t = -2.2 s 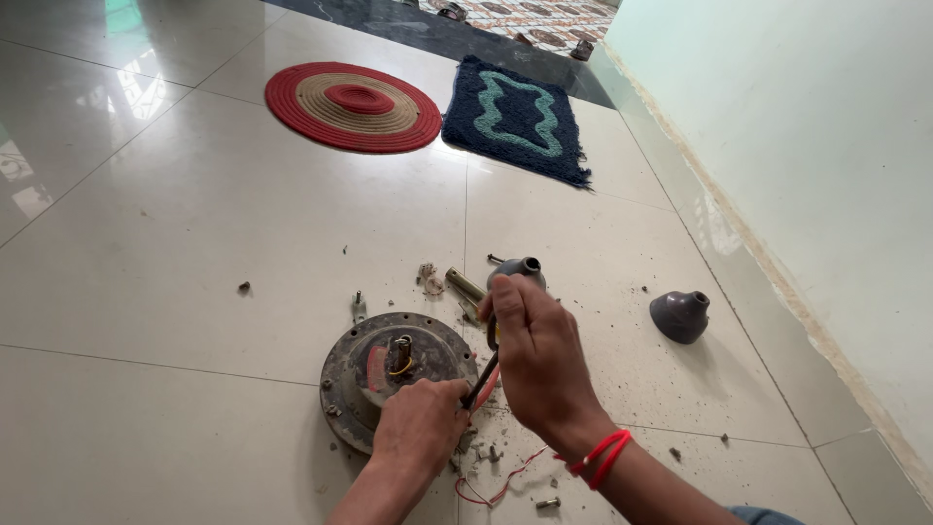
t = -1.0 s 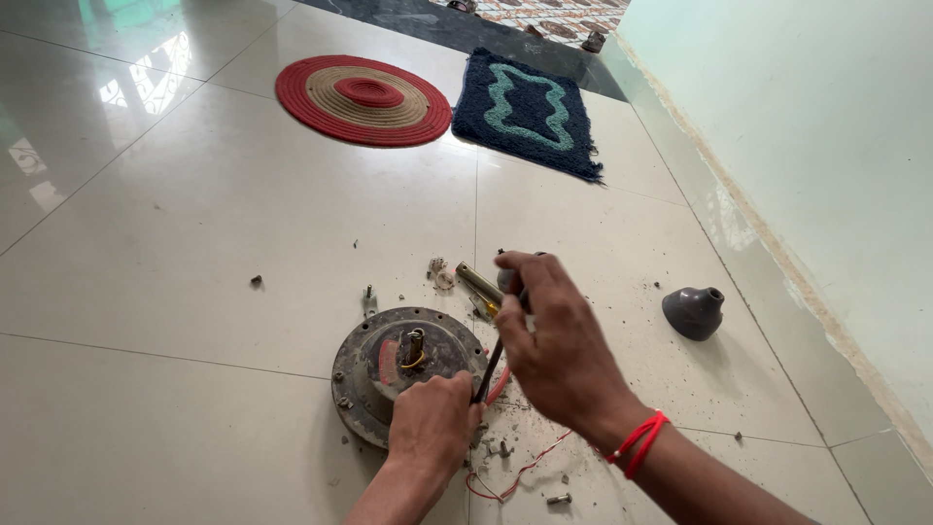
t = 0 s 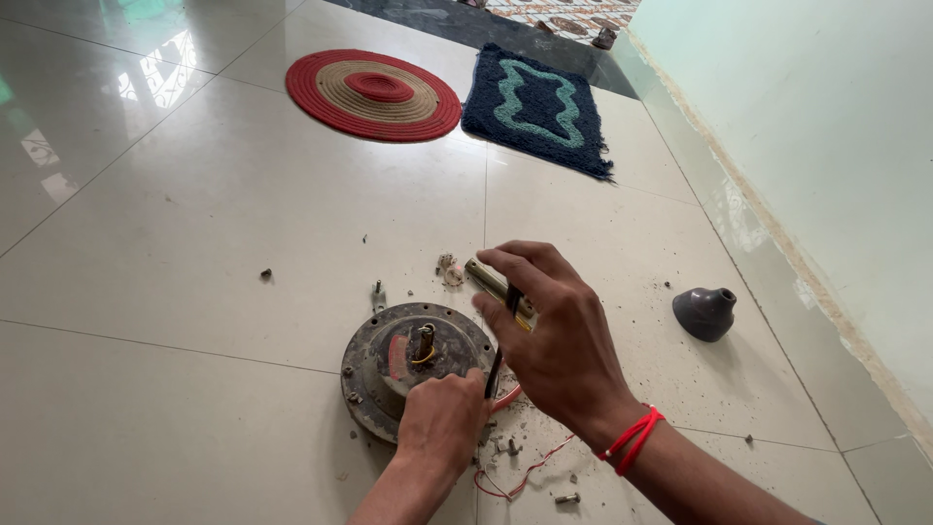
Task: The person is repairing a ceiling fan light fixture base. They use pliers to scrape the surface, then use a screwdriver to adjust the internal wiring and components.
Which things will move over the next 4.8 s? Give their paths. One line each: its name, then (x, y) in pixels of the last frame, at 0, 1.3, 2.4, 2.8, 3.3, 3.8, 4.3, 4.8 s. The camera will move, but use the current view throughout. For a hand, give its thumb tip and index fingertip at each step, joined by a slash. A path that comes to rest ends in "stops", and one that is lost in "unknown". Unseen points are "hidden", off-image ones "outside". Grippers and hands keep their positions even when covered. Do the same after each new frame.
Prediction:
black loop-handled screwdriver: (499, 354) (517, 339) (493, 336) (488, 330) (484, 346) (521, 340) (526, 329) (522, 336)
right hand: (480, 295)/(479, 255) (535, 311)/(518, 264) (477, 353)/(486, 342) (481, 357)/(480, 348) (484, 366)/(482, 358) (494, 364)/(496, 361) (525, 349)/(510, 319) (521, 357)/(511, 339)

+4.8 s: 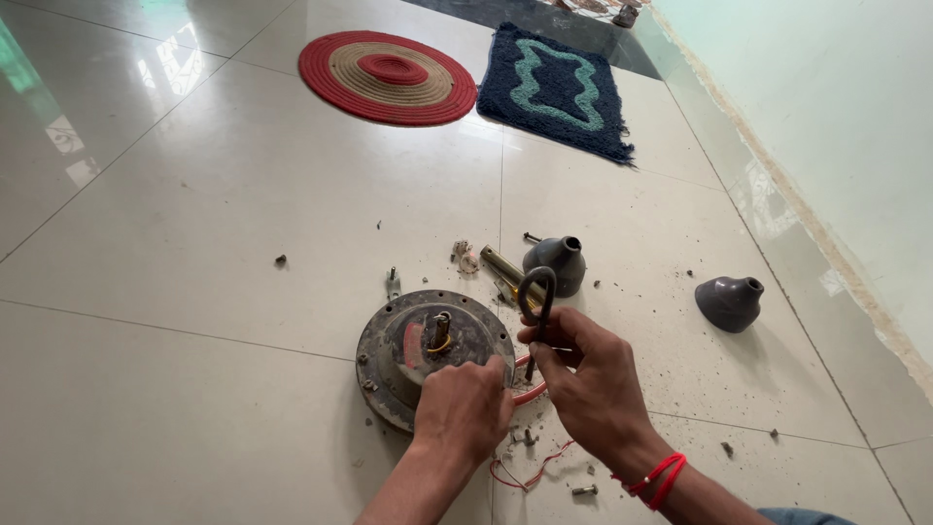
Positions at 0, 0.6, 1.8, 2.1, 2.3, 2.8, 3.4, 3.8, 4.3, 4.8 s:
left hand: (509, 393)/(488, 395) (483, 383)/(475, 379) (491, 408)/(474, 400) (496, 410)/(480, 408) (486, 416)/(473, 407) (493, 412)/(480, 403) (497, 405)/(478, 410) (498, 412)/(483, 407) (501, 412)/(477, 414) (486, 416)/(478, 399)
right hand: (537, 345)/(527, 328) (527, 337)/(525, 326) (524, 357)/(532, 350) (519, 354)/(526, 349) (522, 355)/(529, 349) (523, 355)/(529, 348) (522, 358)/(527, 348) (521, 360)/(529, 350) (521, 358)/(531, 348) (515, 354)/(528, 346)

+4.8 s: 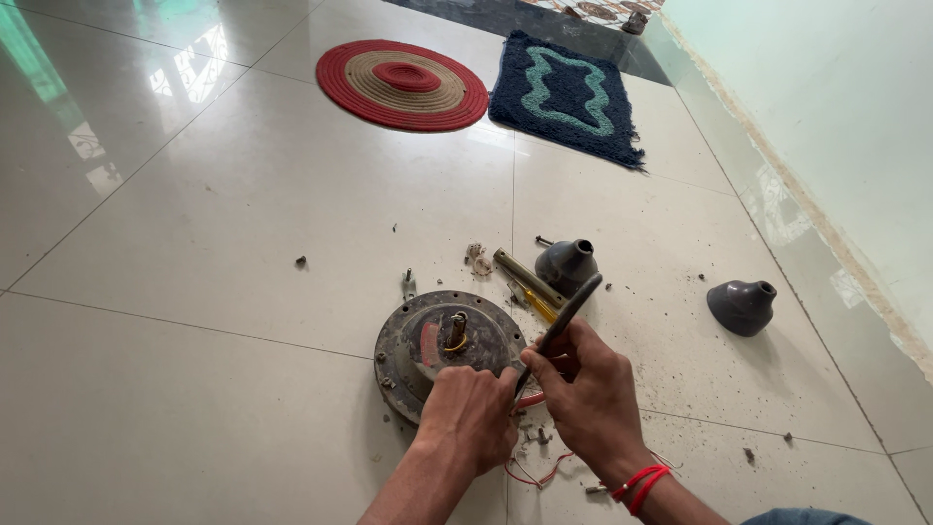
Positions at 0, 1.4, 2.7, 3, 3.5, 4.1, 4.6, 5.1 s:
black loop-handled screwdriver: (555, 330) (557, 335) (561, 335) (560, 334) (565, 331) (564, 341) (572, 352) (583, 333)
round grey fan motor housing: (450, 360) (453, 360) (451, 362) (450, 360) (451, 360) (435, 354) stops
left hand: (498, 417)/(490, 400) (499, 404)/(490, 401) (470, 330)/(460, 303) (448, 342)/(455, 309) (459, 331)/(462, 307) (452, 325)/(434, 321) (452, 318)/(450, 314) (453, 321)/(452, 315)
right hand: (527, 356)/(540, 347) (523, 361)/(536, 350) (531, 351)/(544, 353) (528, 353)/(539, 354) (535, 350)/(546, 347) (528, 359)/(533, 351) (539, 367)/(544, 361) (548, 346)/(552, 341)

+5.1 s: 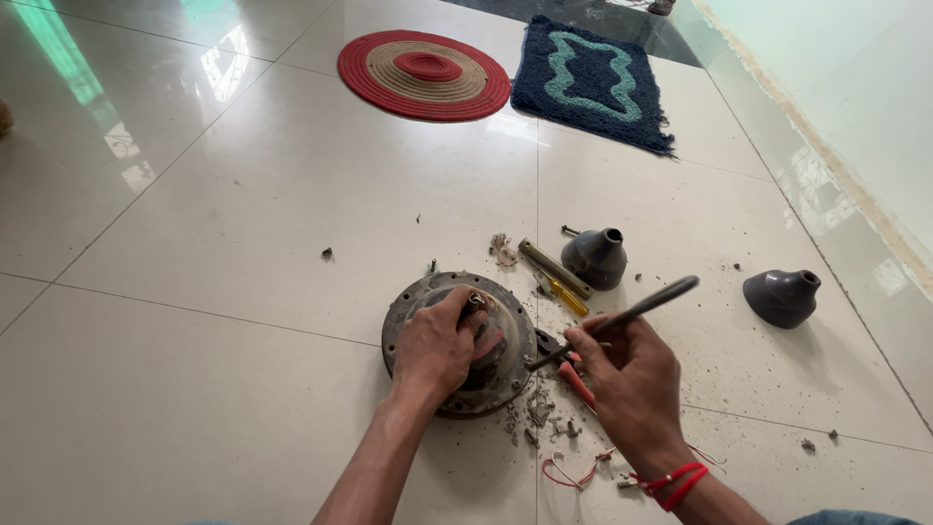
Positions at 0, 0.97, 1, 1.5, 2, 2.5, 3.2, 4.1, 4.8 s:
black loop-handled screwdriver: (611, 324) (604, 306) (604, 305) (588, 296) (570, 304) (567, 298) (587, 304) (586, 302) (588, 311)
left hand: (478, 312)/(476, 307) (486, 312)/(478, 308) (486, 311)/(478, 307) (489, 317)/(485, 315) stops
right hand: (575, 337)/(579, 332) (569, 321)/(578, 318) (571, 321)/(578, 318) (562, 323)/(570, 319) (540, 340)/(540, 342) (544, 328)/(546, 330) (560, 332)/(554, 330) (560, 328)/(555, 328) (565, 346)/(555, 312)

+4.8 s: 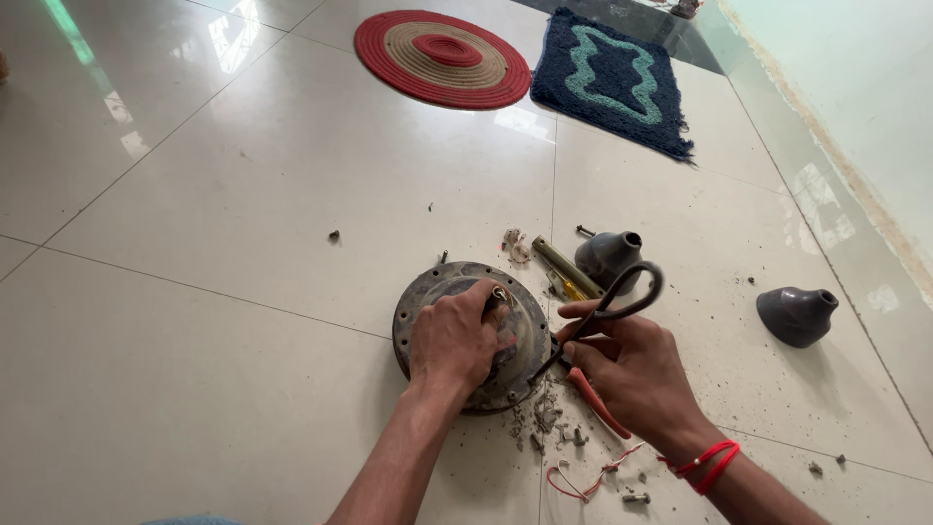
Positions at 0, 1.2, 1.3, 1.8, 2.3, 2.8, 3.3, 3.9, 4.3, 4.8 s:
left hand: (501, 310)/(496, 303) (502, 308)/(497, 303) (501, 309)/(495, 304) (504, 309)/(500, 301) (504, 307)/(499, 298) (502, 306)/(498, 300) (519, 304)/(525, 268) (521, 378)/(529, 374) (521, 373)/(534, 373) (530, 377)/(537, 374)
right hand: (572, 349)/(564, 314) (570, 348)/(567, 323) (567, 343)/(565, 323) (568, 344)/(568, 307) (566, 340)/(567, 320) (564, 342)/(561, 322) (578, 343)/(589, 297) (575, 346)/(569, 335) (571, 345)/(566, 330) (575, 338)/(575, 303)

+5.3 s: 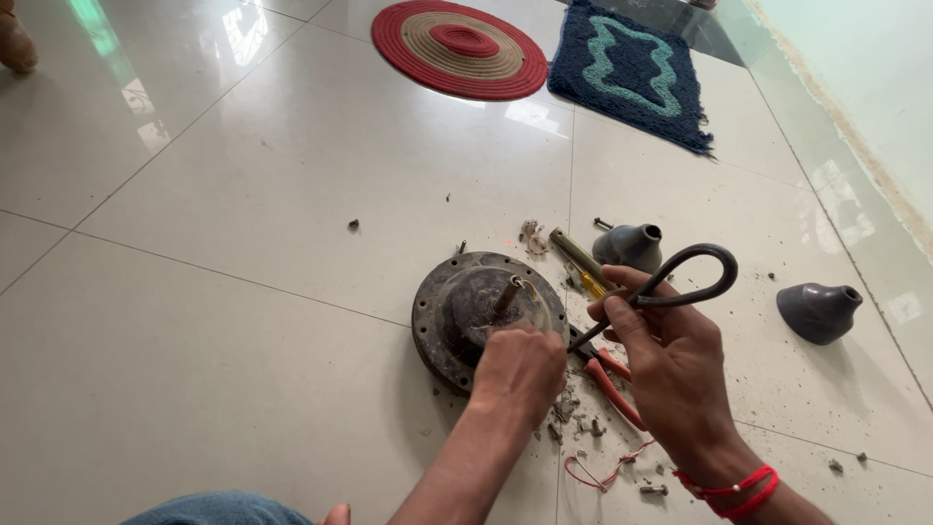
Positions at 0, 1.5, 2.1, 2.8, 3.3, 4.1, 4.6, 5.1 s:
black loop-handled screwdriver: (640, 299) (639, 316) (642, 319) (599, 339) (599, 326) (607, 325) (605, 322) (612, 315)
left hand: (547, 360)/(537, 368) (567, 370)/(539, 375) (546, 371)/(542, 354) (513, 375)/(533, 379) (517, 374)/(519, 378) (525, 369)/(540, 378) (525, 364)/(540, 375) (531, 367)/(548, 374)
right hand: (614, 304)/(605, 275) (614, 319)/(612, 287) (618, 322)/(612, 290) (576, 344)/(574, 332) (572, 347)/(586, 277) (586, 348)/(590, 309) (584, 342)/(584, 318) (593, 342)/(605, 276)

